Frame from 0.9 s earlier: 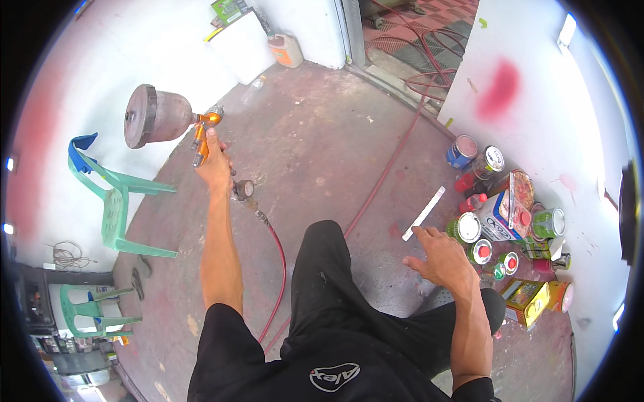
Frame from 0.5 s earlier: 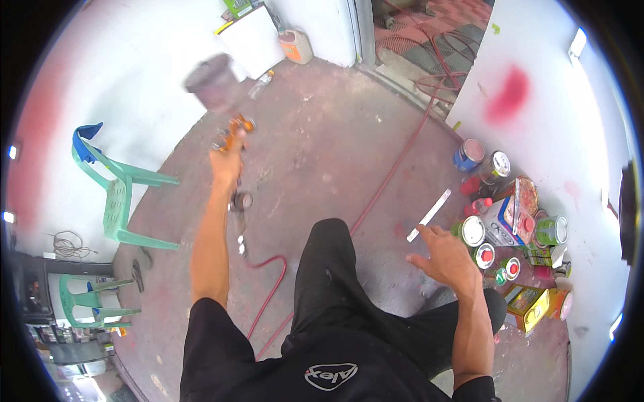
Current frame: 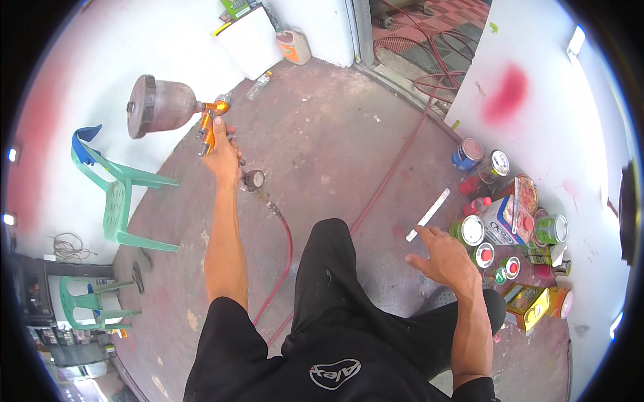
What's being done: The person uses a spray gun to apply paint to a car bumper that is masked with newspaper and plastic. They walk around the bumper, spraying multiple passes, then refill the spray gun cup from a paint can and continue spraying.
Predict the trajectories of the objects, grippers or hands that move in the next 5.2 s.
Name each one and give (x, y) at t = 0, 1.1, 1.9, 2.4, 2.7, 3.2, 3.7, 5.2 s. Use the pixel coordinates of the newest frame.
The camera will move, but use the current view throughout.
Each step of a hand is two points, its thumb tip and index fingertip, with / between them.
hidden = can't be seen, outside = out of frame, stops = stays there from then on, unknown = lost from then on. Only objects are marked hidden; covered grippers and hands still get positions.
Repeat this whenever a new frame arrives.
orange spray gun with grey cup: (199, 111) (216, 147) (226, 115) (279, 79) (309, 88) (315, 87) (162, 141) (175, 179)
red air hose: (290, 261) (375, 290) (370, 292) (341, 253) (340, 248) (346, 249) (314, 223) (275, 270)
left hand: (218, 120)/(218, 118) (218, 147)/(232, 136) (238, 116)/(245, 114) (297, 98)/(299, 98) (326, 110)/(327, 112) (332, 106)/(332, 111) (193, 136)/(200, 137) (197, 181)/(204, 188)
right hand: (411, 260)/(421, 232) (313, 233)/(316, 218) (319, 228)/(320, 217) (333, 238)/(342, 216) (340, 252)/(348, 233) (347, 256)/(355, 234) (352, 255)/(359, 234) (364, 241)/(370, 220)

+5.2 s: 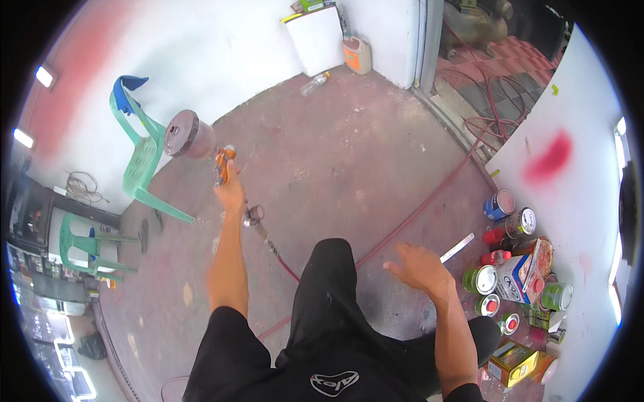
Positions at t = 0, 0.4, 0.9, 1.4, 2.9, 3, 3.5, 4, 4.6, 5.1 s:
orange spray gun with grey cup: (213, 154) (210, 148) (208, 143) (199, 144) (258, 168) (256, 169) (275, 156) (217, 193) (159, 279) (191, 206)
red air hose: (290, 271) (297, 263) (301, 255) (295, 255) (380, 321) (375, 325) (367, 331) (380, 310) stops
left hand: (235, 163)/(240, 171) (225, 153)/(229, 155) (224, 147)/(226, 148) (215, 150)/(221, 154) (256, 169)/(272, 166) (253, 168)/(269, 164) (273, 157)/(291, 152) (230, 198)/(234, 196) (180, 282)/(187, 287) (201, 218)/(205, 238)
right hand: (388, 267)/(398, 248) (388, 269)/(399, 253) (386, 269)/(396, 250) (387, 271)/(396, 248) (347, 260)/(346, 250) (351, 264)/(348, 254) (368, 278)/(371, 269) (407, 310)/(407, 297) (548, 333)/(548, 307) (468, 109)/(471, 126)

